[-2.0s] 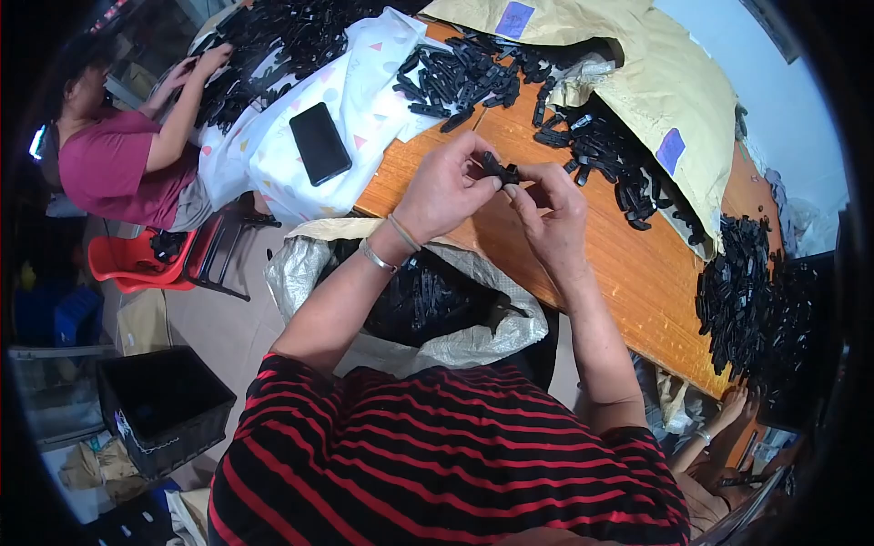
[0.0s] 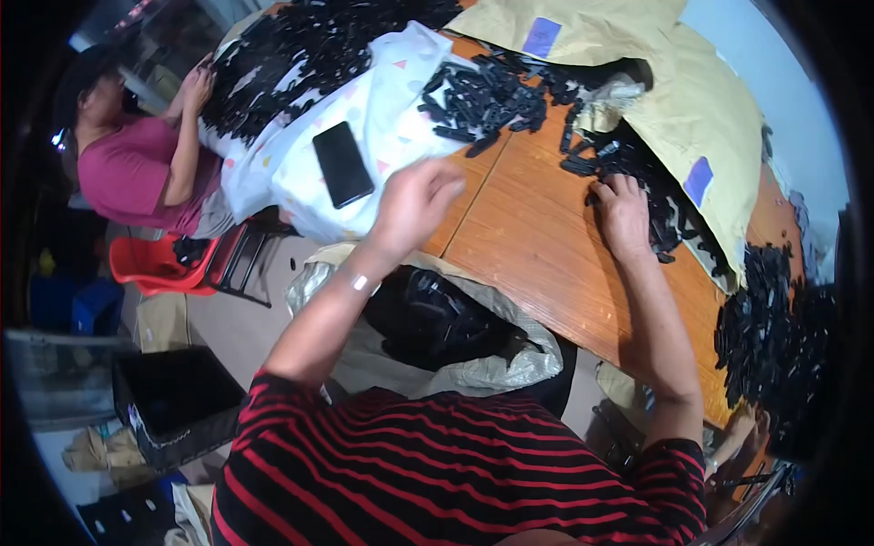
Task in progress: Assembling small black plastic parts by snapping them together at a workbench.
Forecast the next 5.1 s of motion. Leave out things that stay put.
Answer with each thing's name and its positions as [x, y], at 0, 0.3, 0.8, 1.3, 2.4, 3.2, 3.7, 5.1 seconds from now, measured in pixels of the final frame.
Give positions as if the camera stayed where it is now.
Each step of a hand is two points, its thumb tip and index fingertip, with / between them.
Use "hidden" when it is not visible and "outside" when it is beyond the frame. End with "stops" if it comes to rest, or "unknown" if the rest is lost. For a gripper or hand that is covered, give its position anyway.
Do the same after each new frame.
black plastic clip base: hidden hidden [500, 167] [516, 187] [523, 212] [500, 234] hidden hidden
black plastic clip cover: [595, 197] [559, 205] [553, 218] [551, 198] [542, 214] [514, 239] hidden hidden
left hand: [463, 186]/[459, 178] [484, 147]/[476, 140] [492, 173]/[486, 163] [506, 194]/[507, 184] [521, 221]/[524, 202] [500, 246]/[498, 192] [452, 174]/[455, 156] [493, 195]/[493, 185]
right hand: [600, 202]/[596, 188] [567, 214]/[568, 203] [557, 226]/[560, 214] [552, 213]/[556, 197] [522, 227]/[540, 210] [501, 258]/[517, 249] [580, 180]/[585, 163] [569, 176]/[575, 168]

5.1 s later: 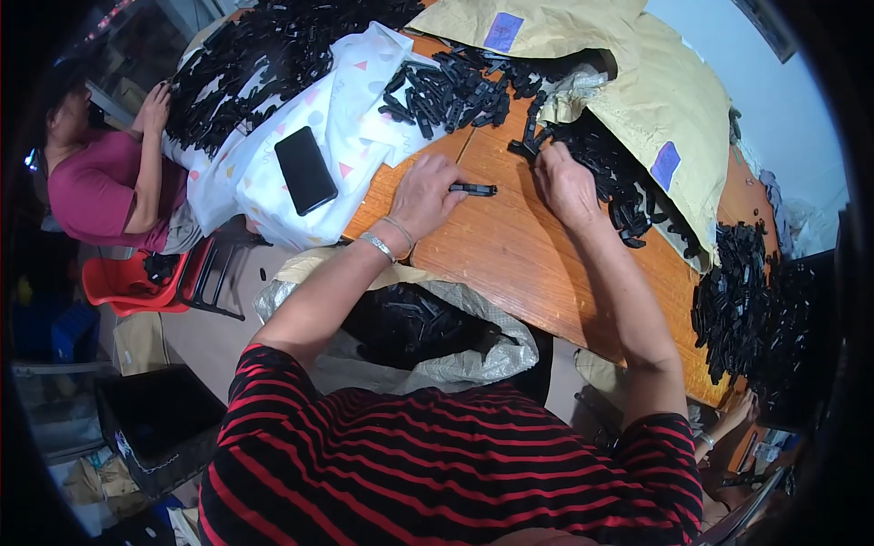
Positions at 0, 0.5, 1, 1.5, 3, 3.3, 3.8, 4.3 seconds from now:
black plastic clip base: [472, 190] [477, 200] [477, 200] [480, 202] [467, 217] [434, 284] hidden hidden
black plastic clip cover: [524, 150] [523, 158] [540, 192] [532, 216] [495, 220] [445, 287] hidden hidden
bunch of black plastic parts: [448, 93] [448, 93] [477, 86] [490, 116] stops
left hand: [459, 192]/[459, 182] [451, 143]/[448, 121] [496, 123]/[481, 93] [473, 202]/[475, 186] [470, 231]/[476, 203] [423, 274]/[432, 256] [486, 184]/[488, 163] [495, 168]/[500, 156]
right hand: [536, 169]/[542, 161] [532, 171]/[536, 156] [533, 200]/[538, 185] [534, 225]/[537, 208] [474, 235]/[493, 217] [433, 304]/[451, 281] [540, 193]/[542, 190] [525, 183]/[529, 175]

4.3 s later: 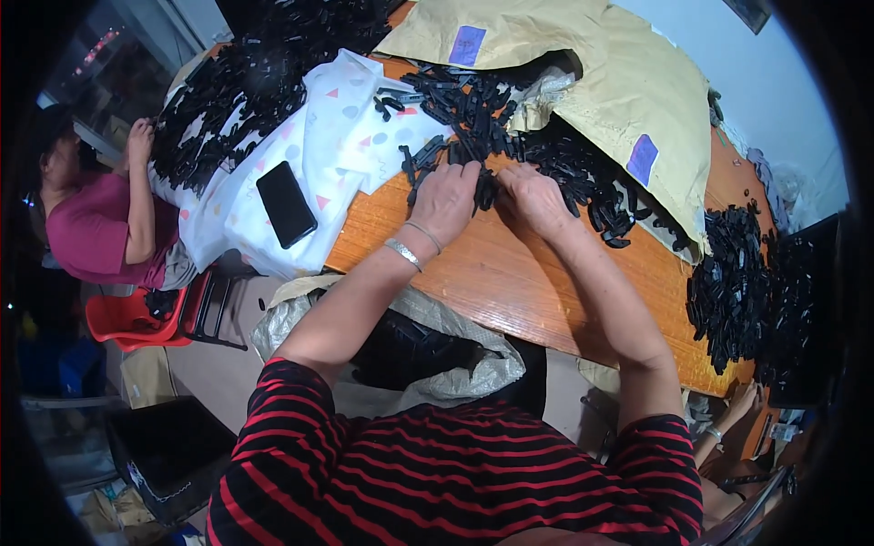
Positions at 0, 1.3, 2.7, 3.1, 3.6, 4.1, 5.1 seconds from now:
black plastic clip base: hidden [443, 194] [437, 211] hidden hidden hidden hidden
black plastic clip cover: [503, 186] [496, 205] [461, 212] hidden hidden hidden hidden
black plastic clip base: hidden hidden hidden [444, 187] [445, 166] [451, 197] [437, 215]
black plastic clip cover: hidden hidden hidden [498, 203] [497, 197] [505, 212] [453, 221]
left hand: [470, 184]/[473, 172] [456, 199]/[452, 176] [449, 224]/[451, 193] [405, 304]/[404, 299] [444, 185]/[443, 176] [455, 199]/[450, 180] [457, 230]/[452, 195]
right hand: [503, 196]/[505, 187] [503, 218]/[516, 203] [444, 224]/[462, 202] [416, 335]/[436, 310] [501, 204]/[503, 192] [507, 215]/[512, 205] [463, 229]/[469, 213]

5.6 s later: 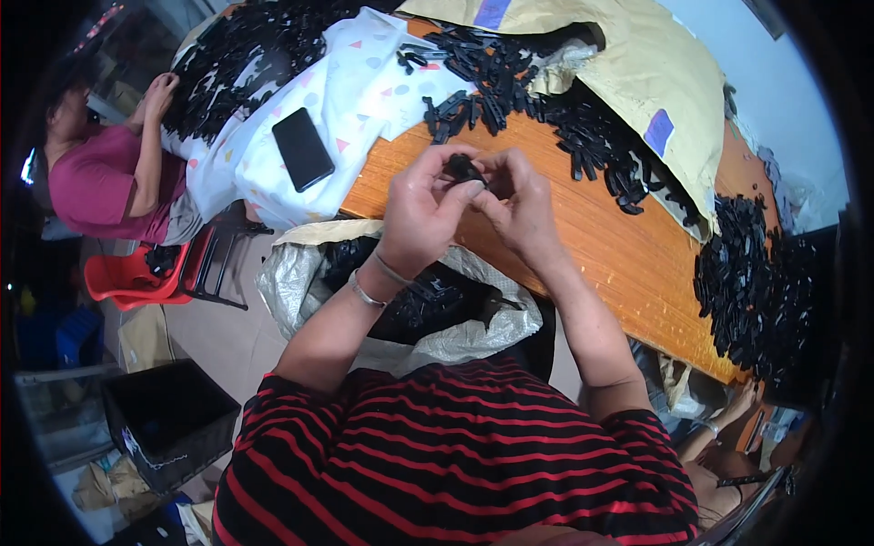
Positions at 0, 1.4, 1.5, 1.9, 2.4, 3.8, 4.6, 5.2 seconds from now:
black plastic clip base: hidden [443, 154] [442, 167] [430, 183] [445, 201] hidden hidden hidden
black plastic clip cover: hidden [501, 163] [475, 164] [462, 183] [470, 200] hidden hidden hidden
black plastic clip base: hidden hidden hidden hidden hidden [438, 116] [473, 172] [464, 167]
black plastic clip cover: hidden hidden hidden hidden hidden [553, 156] [533, 184] [495, 169]
left hand: [476, 184]/[475, 154] [440, 163]/[437, 152] [446, 177]/[447, 161] [446, 195]/[453, 171] [450, 209]/[458, 179] [434, 127]/[425, 116] [459, 178]/[457, 164] [472, 175]/[471, 156]
right hand: [466, 189]/[483, 162] [504, 176]/[508, 161] [480, 174]/[480, 157] [464, 190]/[457, 173] [454, 224]/[468, 194] [561, 162]/[566, 152] [544, 185]/[535, 171] [498, 177]/[490, 152]

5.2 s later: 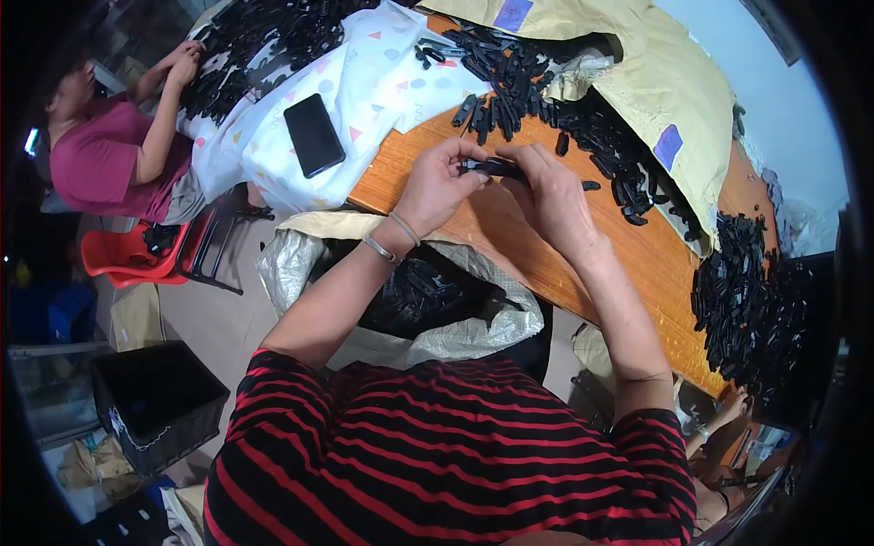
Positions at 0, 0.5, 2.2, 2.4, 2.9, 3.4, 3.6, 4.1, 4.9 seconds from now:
black plastic clip base: [464, 111] [464, 111] [464, 111] [465, 105] [459, 116] [489, 145] [479, 159] [477, 157] [465, 174]
black plastic clip cover: [589, 186] [589, 186] [588, 188] [578, 184] [542, 200] [504, 155] [498, 167] [495, 167] [477, 177]
left hand: [484, 173]/[485, 155] [481, 173]/[481, 155] [438, 172]/[439, 159] [463, 113]/[460, 101] [456, 124]/[447, 112] [495, 169]/[496, 134] [484, 171]/[489, 144] [481, 169]/[481, 142] [474, 186]/[477, 162]
right hand: [511, 177]/[505, 152] [502, 177]/[498, 156] [587, 194]/[586, 181] [582, 194]/[576, 176] [532, 206]/[545, 197] [500, 165]/[509, 150] [496, 176]/[500, 157] [501, 178]/[500, 156] [469, 189]/[487, 167]

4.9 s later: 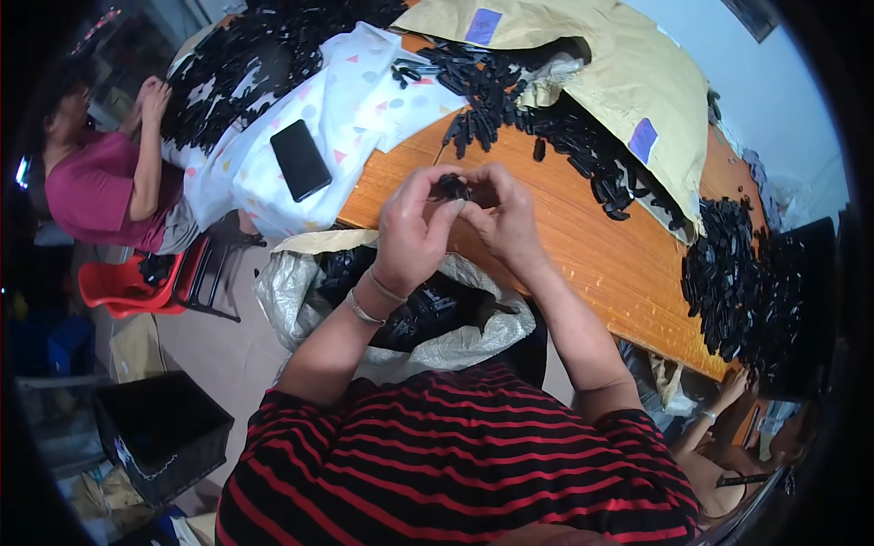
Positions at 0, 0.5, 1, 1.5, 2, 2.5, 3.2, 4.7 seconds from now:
black plastic clip base: hidden hidden [456, 121] [441, 133] [450, 171] [436, 174] [430, 188] hidden
black plastic clip cover: [539, 149] [539, 149] [540, 146] [558, 164] [477, 166] [456, 176] [443, 190] hidden
left hand: [456, 198]/[457, 175] [409, 247]/[412, 236] [457, 132]/[444, 124] [435, 137]/[435, 128] [448, 173]/[454, 160] [447, 182]/[450, 159] [438, 199]/[442, 172] [474, 166]/[463, 155]
right hand: [452, 202]/[468, 179] [456, 236]/[469, 227] [538, 158]/[544, 142] [556, 173]/[557, 162] [488, 172]/[480, 164] [466, 182]/[463, 158] [443, 209]/[454, 182] [570, 197]/[580, 185]

